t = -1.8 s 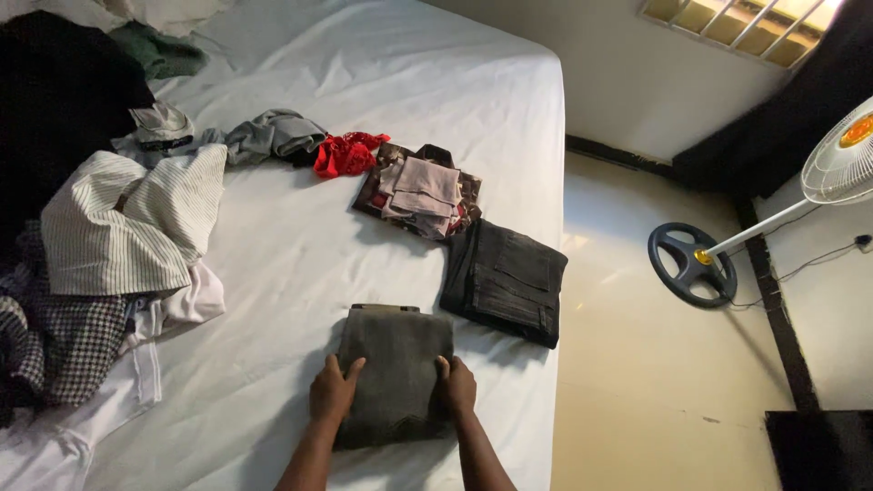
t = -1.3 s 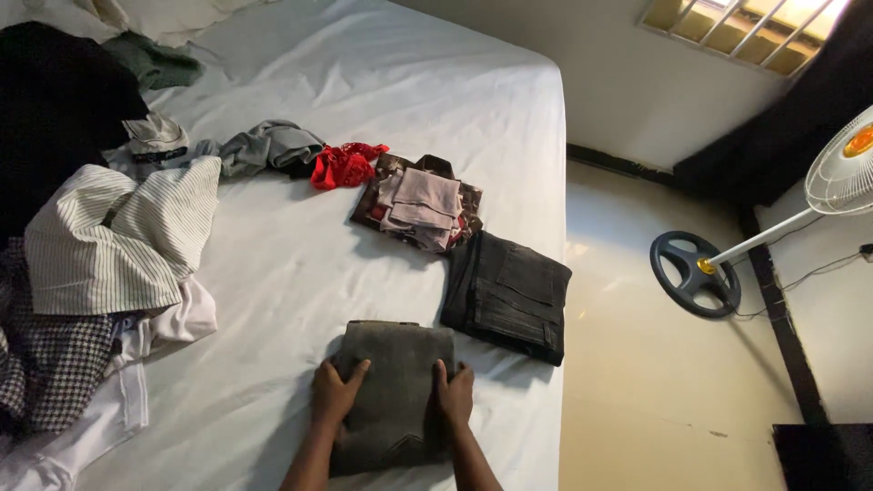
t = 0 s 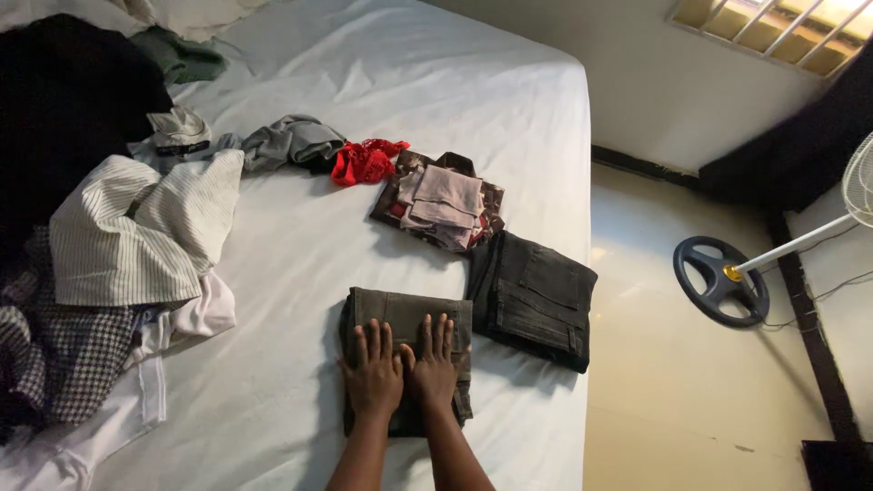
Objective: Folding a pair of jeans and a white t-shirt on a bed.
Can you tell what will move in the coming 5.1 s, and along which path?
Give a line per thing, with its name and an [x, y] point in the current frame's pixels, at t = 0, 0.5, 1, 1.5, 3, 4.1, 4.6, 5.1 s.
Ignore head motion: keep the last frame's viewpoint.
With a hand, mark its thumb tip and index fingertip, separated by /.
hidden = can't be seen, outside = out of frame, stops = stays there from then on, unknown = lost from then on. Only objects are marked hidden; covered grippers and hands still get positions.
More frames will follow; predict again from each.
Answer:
dark grey jeans: [406, 357] [398, 360] [413, 354] [526, 288] [538, 272] stops
bunch of striped and checked clothes: [123, 266] [123, 266] [123, 266] [123, 266] [123, 266] [123, 266] [123, 266] [168, 254]
left hand: [399, 356]/[385, 326] [382, 341]/[326, 339] [382, 354]/[369, 347] [504, 281]/[468, 258] [521, 326]/[506, 328] outside outside [1, 226]/outside
right hand: [404, 346]/[428, 317] [411, 340]/[465, 336] [438, 359]/[442, 356] [543, 287]/[576, 292] [484, 345]/[502, 311] outside outside [139, 229]/[172, 190]

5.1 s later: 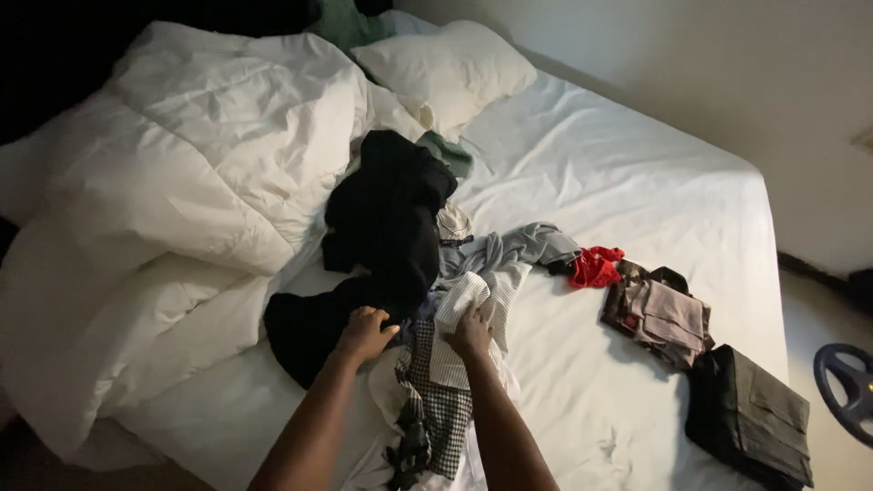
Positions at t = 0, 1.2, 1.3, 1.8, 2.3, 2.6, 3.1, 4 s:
bunch of striped and checked clothes: [453, 348] [399, 316] [401, 312] [355, 282] [321, 287] [325, 301] [317, 300] [330, 349]
white t-shirt: [505, 382] [505, 382] [505, 382] [465, 376] [442, 383] [441, 399] [443, 398] [474, 299]
left hand: [396, 330]/[384, 318] [412, 318]/[405, 292] [406, 315]/[398, 292] [344, 273]/[338, 280] [300, 279]/[292, 296] [305, 301]/[298, 311] [303, 300]/[294, 316] [459, 306]/[433, 258]
right hand: [448, 331]/[470, 303] [417, 297]/[424, 291] [417, 286]/[414, 271] [411, 363]/[418, 346] [404, 377]/[413, 371] [408, 369]/[422, 364] [396, 405]/[395, 395] [517, 247]/[501, 248]

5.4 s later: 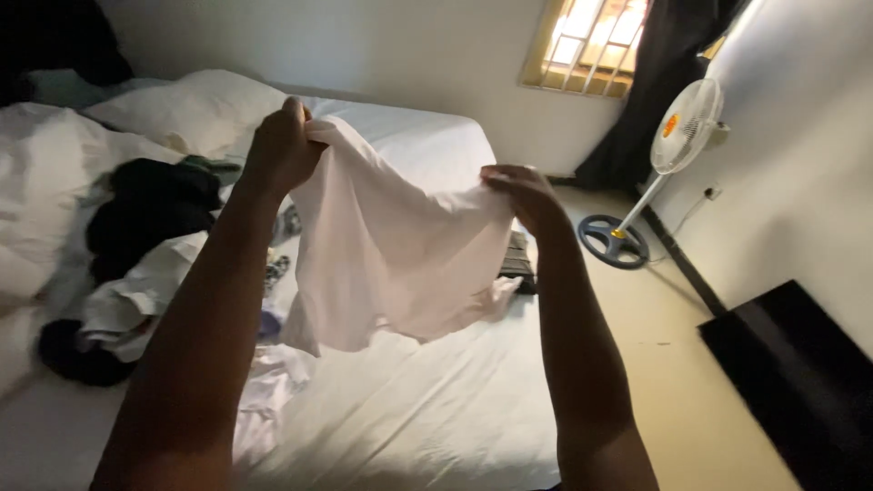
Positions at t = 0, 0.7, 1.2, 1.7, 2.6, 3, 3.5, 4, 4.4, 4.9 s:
white t-shirt: [402, 259] [461, 214] [387, 238] [363, 226] [443, 196] [400, 219] [421, 222] [439, 200] [413, 223] [408, 247]
left hand: [322, 135]/[305, 120] [314, 122]/[315, 115] [415, 115]/[413, 103] [245, 61]/[235, 54] [293, 123]/[297, 130] [293, 72]/[275, 81] [280, 79]/[272, 86] [245, 84]/[245, 91] [272, 97]/[269, 103] [295, 156]/[285, 146]
right hand: [500, 173]/[492, 169] [565, 150]/[573, 150] [409, 219]/[403, 189] [475, 174]/[470, 172] [593, 55]/[581, 63] [558, 156]/[557, 149] [576, 128]/[575, 122] [645, 122]/[631, 118] [567, 187]/[571, 179] [540, 177]/[550, 175]

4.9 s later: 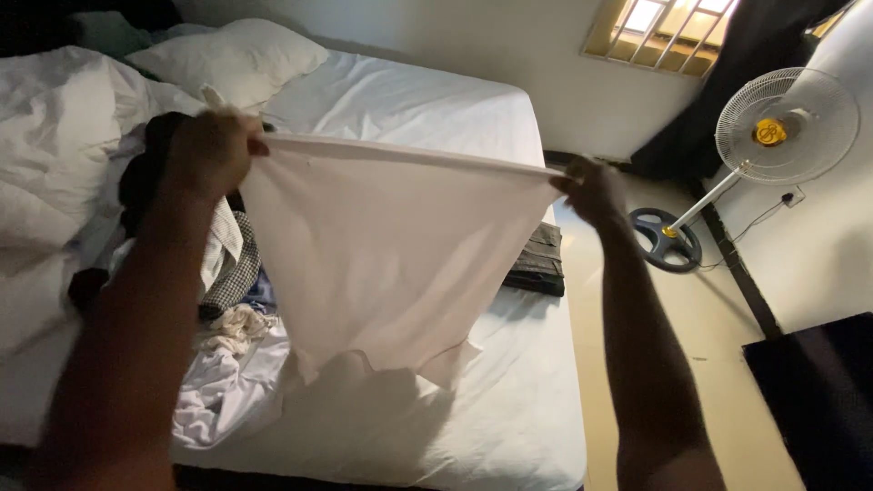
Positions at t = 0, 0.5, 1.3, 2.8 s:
white t-shirt: [389, 252] [411, 212] [384, 377] [413, 298]
left hand: [268, 144]/[259, 132] [289, 91]/[288, 93] [341, 418]/[333, 429] [361, 257]/[358, 247]
right hand: [551, 184]/[564, 181] [572, 122]/[573, 121] [467, 396]/[473, 394] [485, 254]/[488, 253]

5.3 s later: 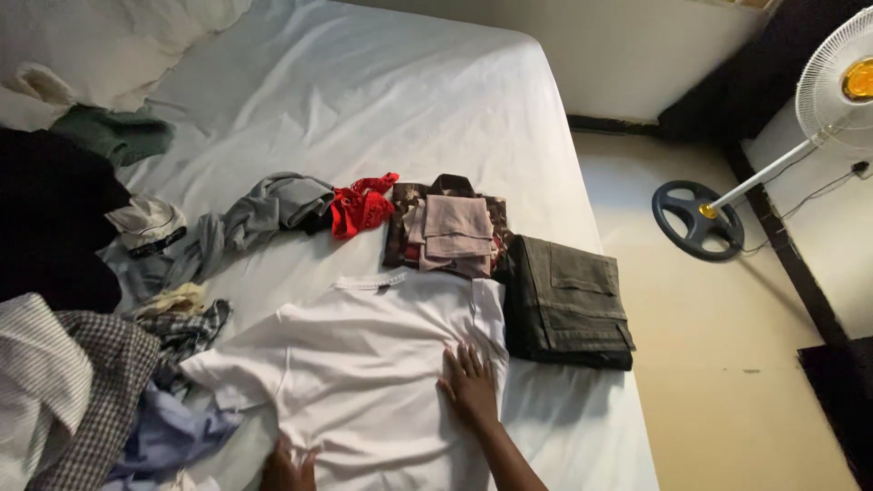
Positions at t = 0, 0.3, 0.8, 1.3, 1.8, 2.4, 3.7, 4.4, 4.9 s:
white t-shirt: [382, 382] [382, 424] [391, 435] [403, 460] outside outside [374, 417] [363, 379] [384, 389]
right hand: [437, 381]/[446, 347] [460, 423]/[474, 392] outside outside outside outside [396, 434]/[413, 399] [401, 355]/[418, 327] [369, 389]/[391, 355]

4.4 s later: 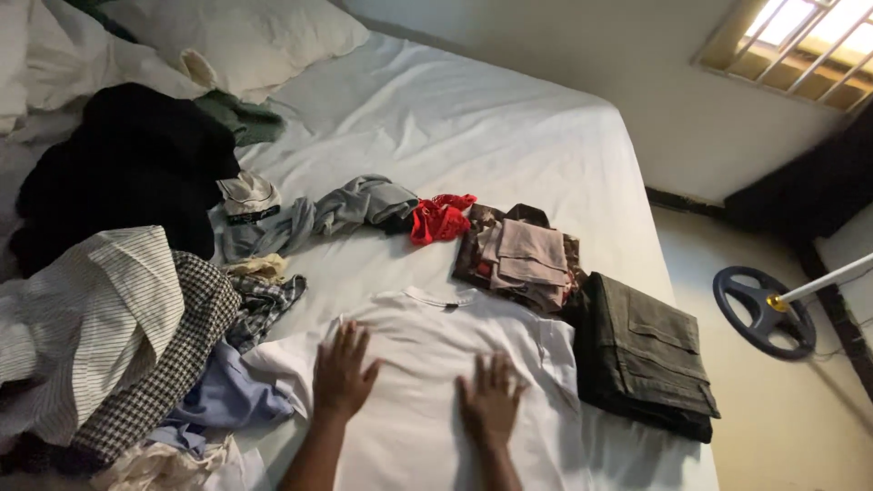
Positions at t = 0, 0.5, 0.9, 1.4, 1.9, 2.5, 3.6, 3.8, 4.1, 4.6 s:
white t-shirt: [420, 396] [434, 414] [460, 414] [477, 412] [479, 410] [486, 407] [496, 417] [498, 428] [504, 467] outside
left hand: [382, 358]/[366, 324] [315, 364]/[296, 343] [383, 332]/[375, 332] [436, 344]/[441, 330] [455, 357]/[440, 323] [470, 376]/[453, 332] [435, 364]/[423, 353] [459, 388]/[462, 360] [463, 409]/[450, 370] outside
right hand: [460, 379]/[481, 353] [419, 411]/[446, 379] [351, 411]/[396, 374] [504, 392]/[506, 391] [521, 394]/[516, 381] [524, 390]/[548, 395] [436, 392]/[446, 360] [439, 396]/[449, 362] [427, 454]/[448, 415] outside

